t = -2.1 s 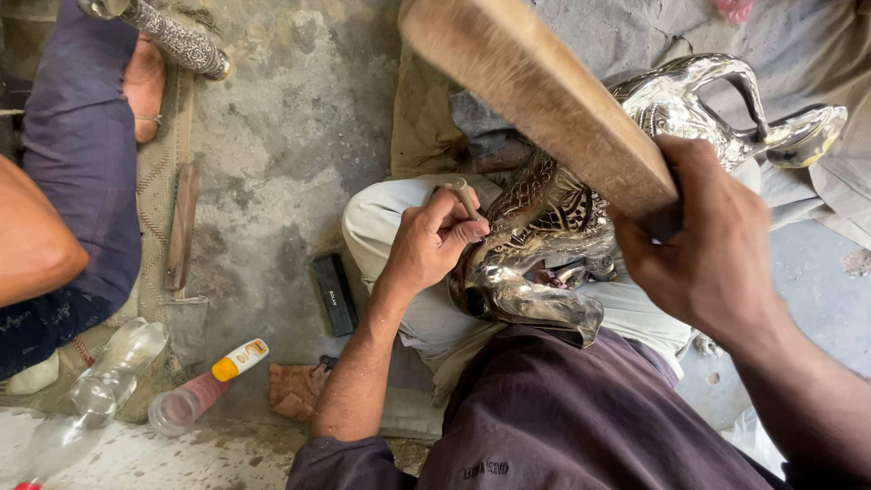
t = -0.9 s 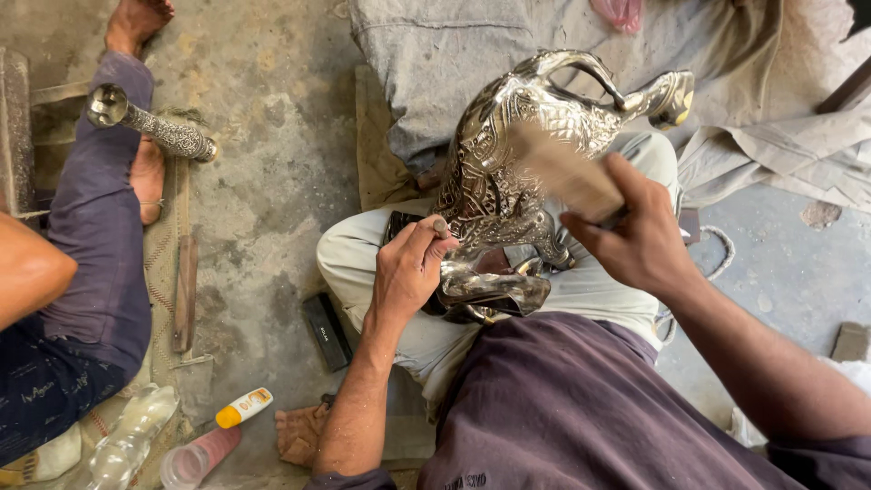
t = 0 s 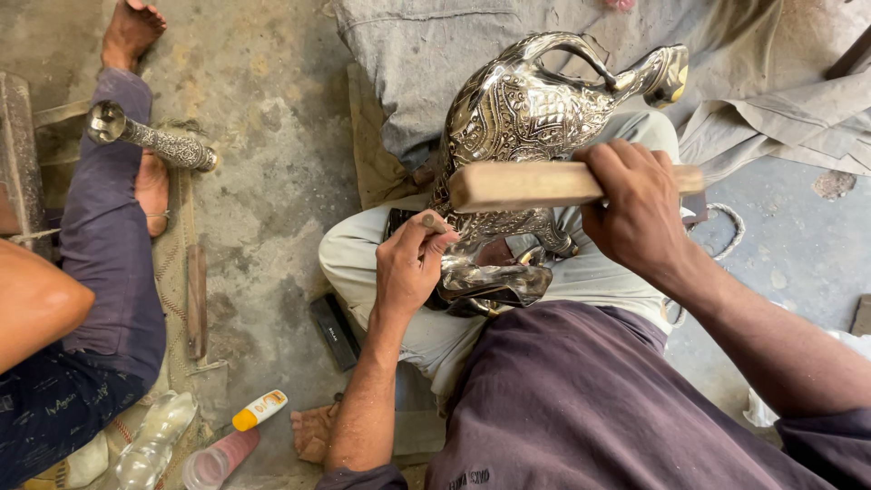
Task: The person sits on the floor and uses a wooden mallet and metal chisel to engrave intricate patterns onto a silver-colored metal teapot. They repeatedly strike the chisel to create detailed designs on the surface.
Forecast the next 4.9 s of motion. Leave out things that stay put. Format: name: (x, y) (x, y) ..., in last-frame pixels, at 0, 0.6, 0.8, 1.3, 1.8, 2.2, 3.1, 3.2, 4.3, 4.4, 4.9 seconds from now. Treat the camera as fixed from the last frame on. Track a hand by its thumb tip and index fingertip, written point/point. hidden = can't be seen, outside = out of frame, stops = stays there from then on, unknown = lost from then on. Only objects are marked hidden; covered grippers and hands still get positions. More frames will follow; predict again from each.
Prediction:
wooden mallet stick: (572, 182) (581, 194) (596, 197) (591, 206) (583, 172) (596, 149) (606, 186) (644, 154) (617, 197) (660, 198) (602, 206)
small metal chisel: (434, 226) (449, 232) (446, 227) (421, 215) (397, 203) (427, 210) (456, 202) (471, 199) (493, 207) (489, 211) (482, 213)
left hand: (454, 229)/(443, 218) (457, 234)/(449, 217) (457, 231)/(445, 214) (452, 237)/(461, 222) (419, 213)/(402, 202) (451, 212)/(433, 198) (465, 199)/(465, 183) (472, 199)/(469, 183) (466, 205)/(491, 197) (466, 206)/(489, 198) (467, 212)/(498, 196)
right hand: (582, 189)/(577, 160) (587, 193)/(580, 173) (601, 196)/(587, 178) (585, 193)/(581, 181) (573, 232)/(615, 204) (624, 180)/(623, 133) (607, 162)/(613, 160) (618, 158)/(615, 158) (627, 181)/(627, 173) (615, 184)/(632, 179) (609, 188)/(611, 180)

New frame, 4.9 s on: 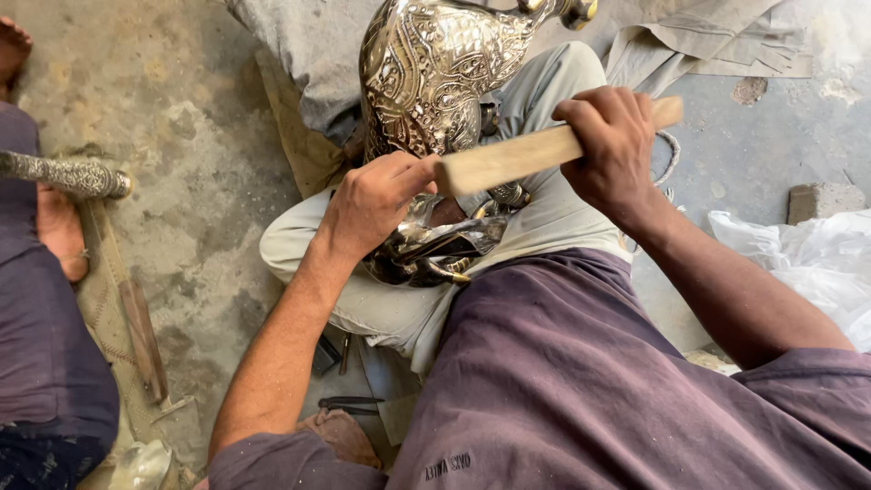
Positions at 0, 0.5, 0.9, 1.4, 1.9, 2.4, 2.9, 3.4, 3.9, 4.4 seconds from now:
wooden mallet stick: (558, 146) (577, 133) (538, 148) (578, 106) (544, 120) (526, 136) (514, 155) (463, 63) (257, 139) (304, 134)
small metal chisel: (435, 174) (441, 165) (434, 154) (436, 155) (438, 143) (427, 143) (365, 159) (303, 219) (309, 199) (315, 199)
left hand: (420, 177)/(448, 152) (416, 176)/(436, 155) (417, 175)/(436, 154) (416, 175)/(431, 153) (412, 171)/(430, 145) (415, 168)/(423, 136) (379, 183)/(362, 156) (313, 214)/(296, 207) (325, 200)/(306, 190) (332, 202)/(314, 192)
right hand: (562, 125)/(563, 115) (560, 128)/(570, 112) (547, 140)/(552, 128) (541, 140)/(560, 123) (552, 148)/(553, 140) (550, 148)/(557, 127) (545, 177)/(554, 160) (457, 180)/(474, 92) (318, 109)/(292, 100) (327, 105)/(304, 100)

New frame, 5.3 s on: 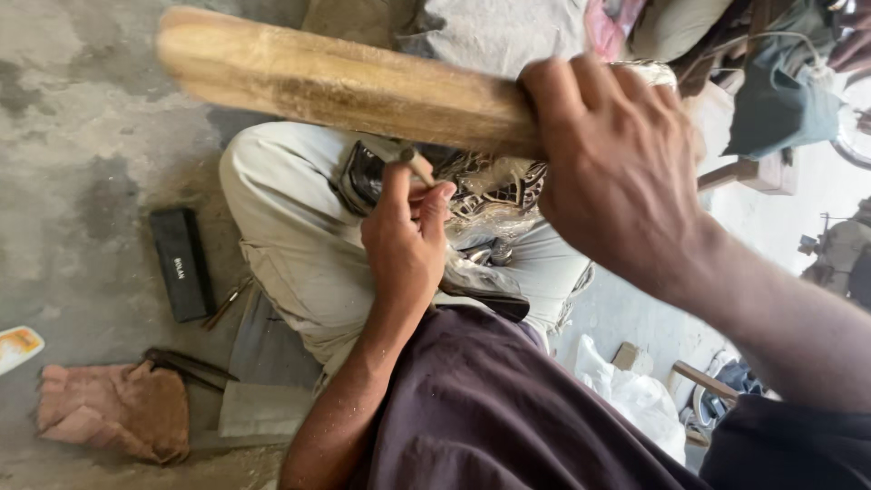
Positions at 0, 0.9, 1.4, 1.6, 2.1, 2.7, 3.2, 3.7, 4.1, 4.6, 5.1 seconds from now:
wooden mallet stick: (435, 103) (497, 150) (556, 169) (542, 181) (440, 195) (447, 229) (542, 228) (447, 235) (446, 237) (452, 254) (473, 259)
small metal chisel: (426, 174) (437, 198) hidden hidden hidden hidden hidden hidden hidden hidden hidden
left hand: (448, 182)/(429, 175) (456, 203)/(444, 201) (458, 209)/(449, 202) (462, 211)/(441, 212) (453, 224)/(447, 222) (455, 222)/(453, 212) (454, 224)/(449, 214) (460, 230)/(462, 211) (458, 233)/(463, 214) (458, 236)/(467, 223) (457, 241)/(463, 228)
right hand: (547, 87)/(543, 79) (579, 121)/(581, 116) (602, 145)/(594, 140) (603, 159)/(577, 147) (596, 192)/(548, 157) (601, 220)/(537, 189) (588, 220)/(566, 183) (594, 231)/(539, 194) (585, 236)/(537, 206) (577, 269)/(528, 231) (567, 276)/(543, 236)

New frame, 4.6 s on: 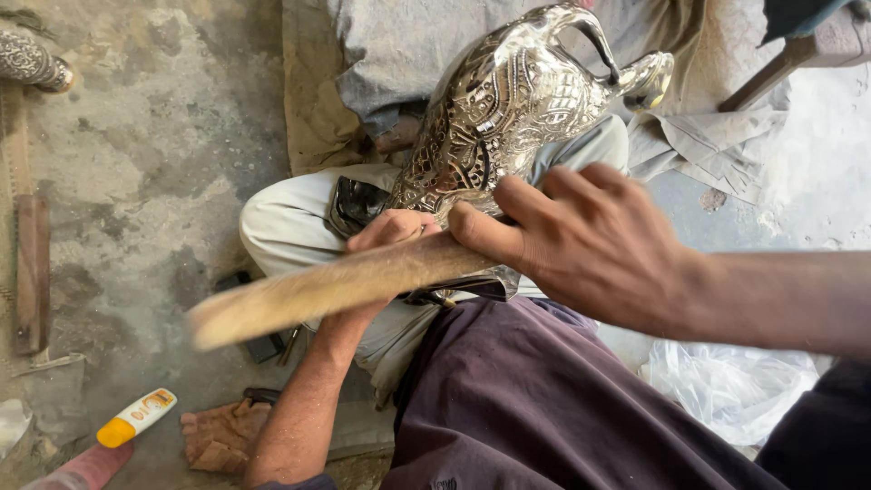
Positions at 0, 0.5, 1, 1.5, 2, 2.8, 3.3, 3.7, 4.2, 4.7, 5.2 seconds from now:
wooden mallet stick: (408, 267) (426, 265) (578, 123) (675, 148) (747, 189) (614, 210) (626, 144) (582, 127) (537, 155) (595, 141) (670, 150)
small metal chisel: hidden hidden (319, 222) (452, 186) (501, 190) (508, 198) (468, 186) hidden hidden hidden (425, 180)
left hand: (432, 241)/(433, 227) (432, 245)/(429, 233) (345, 222)/(311, 209) (466, 197)/(463, 164) (480, 181)/(508, 176) (486, 186)/(516, 182) (460, 186)/(476, 166) (443, 199)/(438, 188) (431, 215)/(425, 213) (442, 206)/(441, 197) (446, 186)/(437, 169)
right hand: (540, 236)/(470, 220) (532, 246)/(485, 221) (589, 225)/(628, 191) (620, 222)/(660, 185) (640, 205)/(677, 182) (630, 209)/(630, 200) (640, 127)/(633, 124) (603, 109)/(605, 103) (565, 129)/(551, 108) (607, 121)/(600, 126) (691, 154)/(690, 136)

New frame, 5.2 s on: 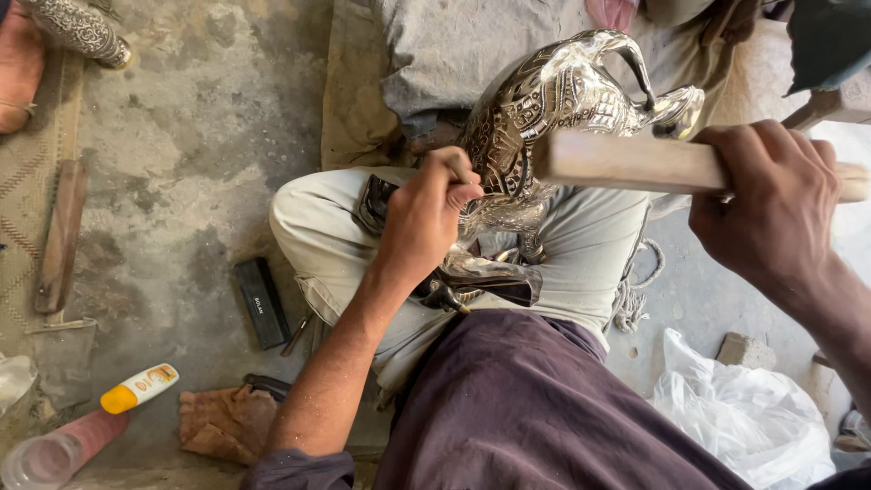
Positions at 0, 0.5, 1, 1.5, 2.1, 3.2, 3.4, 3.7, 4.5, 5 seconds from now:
wooden mallet stick: (694, 169) (688, 129) (649, 131) (659, 128) (666, 137) (654, 147) (654, 143) (666, 149) (681, 113) (718, 124)
small metal chisel: (457, 174) (475, 188) (474, 192) (473, 195) hidden hidden (472, 188) (478, 193) (479, 182) (478, 191)
left hand: (477, 181)/(470, 164) (485, 196)/(477, 171) (476, 198)/(467, 175) (481, 205)/(472, 185) (485, 198)/(474, 175) stops
right hand: (714, 174)/(714, 155) (695, 119)/(707, 113) (654, 114)/(645, 108) (672, 114)/(669, 104) (666, 115)/(655, 106) (665, 131)/(651, 120) (664, 142)/(657, 115) (667, 137)/(671, 126) (664, 141)/(668, 123) (656, 144)/(666, 127)

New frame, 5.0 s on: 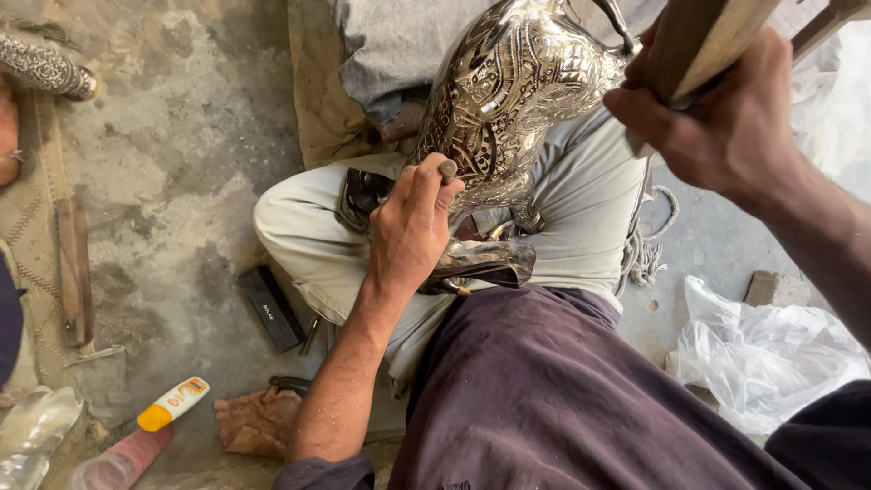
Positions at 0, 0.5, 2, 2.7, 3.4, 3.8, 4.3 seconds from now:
wooden mallet stick: (697, 54) (677, 54) (681, 124) (431, 29) (465, 138) (476, 151) (458, 130)
small metal chisel: (448, 173) (450, 172) (359, 204) (401, 170) (414, 179) stops
left hand: (460, 183)/(446, 161) (461, 188)/(445, 166) (387, 206)/(359, 193) (423, 183)/(401, 162) (429, 192)/(413, 166) (430, 190)/(413, 184) (426, 190)/(409, 170)
right hand: (628, 90)/(638, 67) (618, 101)/(628, 93) (625, 219)/(661, 194) (507, 135)/(527, 77) (552, 172)/(550, 136) (564, 172)/(555, 127) (555, 165)/(550, 140)

